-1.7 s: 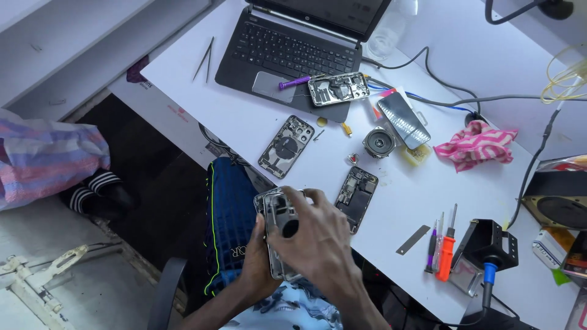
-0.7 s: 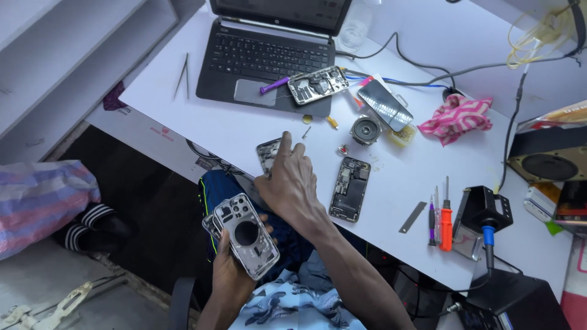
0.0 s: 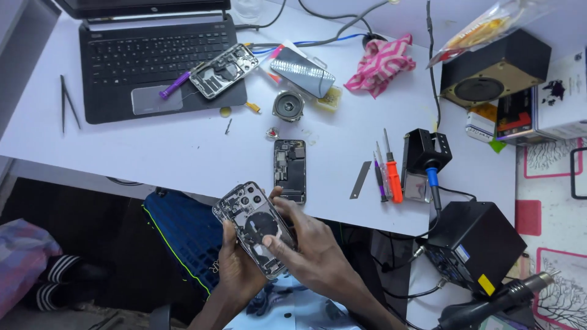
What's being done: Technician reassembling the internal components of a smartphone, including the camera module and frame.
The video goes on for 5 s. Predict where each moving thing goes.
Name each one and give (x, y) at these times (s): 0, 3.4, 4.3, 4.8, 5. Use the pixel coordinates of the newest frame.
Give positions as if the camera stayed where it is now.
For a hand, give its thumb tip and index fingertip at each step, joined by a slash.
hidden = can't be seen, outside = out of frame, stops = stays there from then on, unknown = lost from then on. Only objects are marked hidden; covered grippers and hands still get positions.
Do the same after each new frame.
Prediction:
left hand: (228, 220)/(266, 200) (245, 234)/(244, 219) (242, 234)/(243, 217) (235, 235)/(234, 220) (213, 231)/(216, 220)

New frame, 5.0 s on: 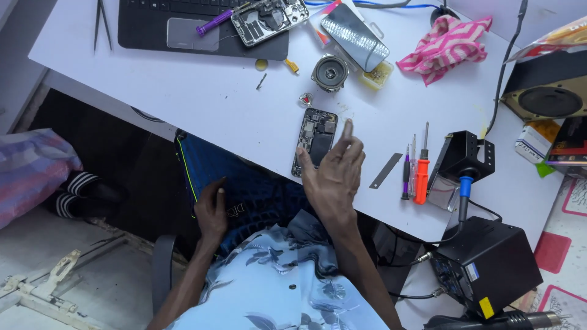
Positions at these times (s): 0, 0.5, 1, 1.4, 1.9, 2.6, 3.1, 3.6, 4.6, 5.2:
opened smartphone with battery and logic board: (315, 141) (316, 144) (308, 169) (303, 173) (306, 179) (302, 175) (303, 185) (307, 189) (300, 179) (304, 184)
left hand: (222, 189)/(227, 179) (258, 172)/(267, 155) (288, 155)/(302, 157) (284, 163)/(313, 161) (285, 168)/(312, 152) (283, 169)/(314, 159) (277, 169)/(308, 159) (277, 171)/(306, 161) (278, 181)/(287, 137) (279, 192)/(282, 141)
right hand: (301, 150)/(350, 122) (304, 161)/(345, 120) (298, 193)/(324, 148) (303, 171)/(303, 164) (320, 166)/(315, 163) (301, 176)/(295, 168) (329, 182)/(316, 164) (330, 179)/(328, 163) (313, 175)/(313, 169) (312, 184)/(316, 172)

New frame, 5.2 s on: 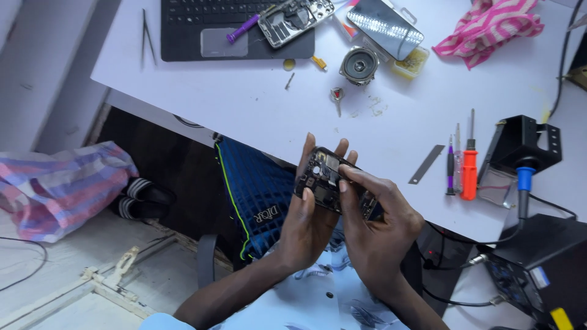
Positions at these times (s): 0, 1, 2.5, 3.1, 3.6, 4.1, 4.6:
opened smartphone with battery and logic board: (336, 183) (345, 191) (364, 192) (352, 190) (339, 186) (350, 192) (345, 191)
triple-lens camera module: hidden hidden (338, 172) (333, 171) (324, 173) (425, 146) (461, 141)
left hand: (309, 191)/(312, 140) (320, 181)/(327, 140) (319, 197)/(328, 156) (315, 193)/(327, 159) (311, 193)/(324, 159) (308, 199)/(317, 157) (301, 198)/(310, 157)
right hand: (343, 182)/(347, 170) (341, 192)/(343, 171) (407, 183)/(419, 163) (347, 195)/(358, 175) (326, 187)/(329, 186) (444, 155)/(451, 148) (482, 152)/(484, 150)

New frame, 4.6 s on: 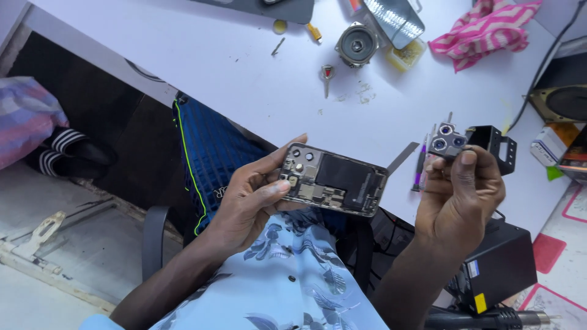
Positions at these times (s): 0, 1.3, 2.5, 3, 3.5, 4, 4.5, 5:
opened smartphone with battery and logic board: (333, 180) (294, 142) (274, 118) (274, 116) (274, 116) (276, 116) (275, 120) (272, 127)
triple-lens camera module: (448, 140) hidden (387, 205) (392, 208) (394, 212) (393, 214) (395, 222) (405, 126)
left hand: (287, 183)/(297, 137) (253, 149)/(255, 114) (243, 124)/(240, 94) (245, 123)/(242, 93) (250, 126)/(243, 96) (248, 127)/(245, 95) (248, 129)/(244, 97) (239, 133)/(237, 103)
right hand: (467, 155)/(467, 152) (544, 306)/(491, 301) (408, 206)/(405, 211) (412, 209)/(410, 217) (412, 211)/(409, 219) (410, 211)/(412, 224) (415, 217)/(413, 223) (477, 243)/(436, 246)

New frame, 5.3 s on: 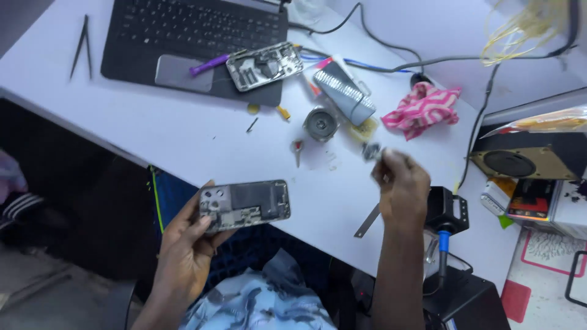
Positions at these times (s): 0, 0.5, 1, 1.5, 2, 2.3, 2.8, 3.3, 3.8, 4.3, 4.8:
opened smartphone with battery and logic board: (245, 204) (249, 216) (247, 230) (252, 223) (240, 285) (216, 310) (227, 291) (202, 268) (187, 280) (160, 304) (123, 282)
triple-lens camera module: (372, 151) (359, 105) (355, 101) stops
small purple and black precision screwdriver: (389, 220) (389, 220) (389, 220) (389, 220) (393, 214) (387, 208) (404, 255) (309, 271) (297, 288) (322, 305) (220, 293)
left hand: (207, 212)/(208, 183) (209, 230)/(211, 189) (210, 240)/(213, 198) (214, 224)/(221, 183) (214, 239)/(230, 195) (220, 247)/(249, 218) (208, 244)/(252, 236) (170, 235)/(212, 202) (157, 246)/(200, 214) (126, 283)/(165, 244) (84, 272)/(114, 240)
right hand: (385, 153)/(387, 163) (374, 99)/(376, 103) (391, 107)/(389, 108) (424, 218)/(421, 211) (388, 222)/(396, 217) (387, 218)/(393, 212) (392, 263)/(400, 258) (300, 284)/(304, 269) (291, 298)/(296, 296) (311, 317)/(321, 313) (223, 296)/(217, 282)

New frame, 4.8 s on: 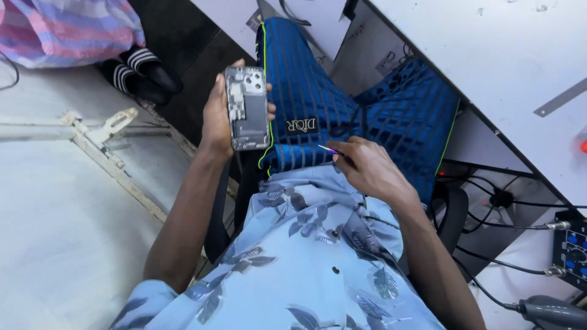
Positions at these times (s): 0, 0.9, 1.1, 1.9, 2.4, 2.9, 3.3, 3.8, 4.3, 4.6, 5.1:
opened smartphone with battery and logic board: (248, 108) (282, 116) (280, 116) (282, 106) (310, 110) (390, 100) (473, 31) (509, 38) outside (505, 24) outside
small purple and black precision screwdriver: (334, 151) (323, 160) (306, 164) (348, 148) (379, 118) outside outside outside outside outside outside
thin black cable: hidden hidden hidden hidden hidden (505, 121) outside (557, 42) (553, 5) (548, 33) (531, 46)
left hand: (221, 78)/(246, 62) (258, 83)/(289, 82) (263, 84)/(293, 85) (258, 71)/(291, 58) (288, 77)/(323, 63) (367, 45)/(423, 37) outside outside/(556, 13) outside outside outside/(539, 8)
right hand: (338, 153)/(328, 143) (316, 163)/(319, 165) (295, 165)/(309, 162) (336, 162)/(338, 157) (361, 125)/(363, 121) (566, 79)/(577, 90) outside (578, 0)/(580, 3) (552, 9)/outside (536, 29)/(551, 20) (545, 23)/(564, 25)

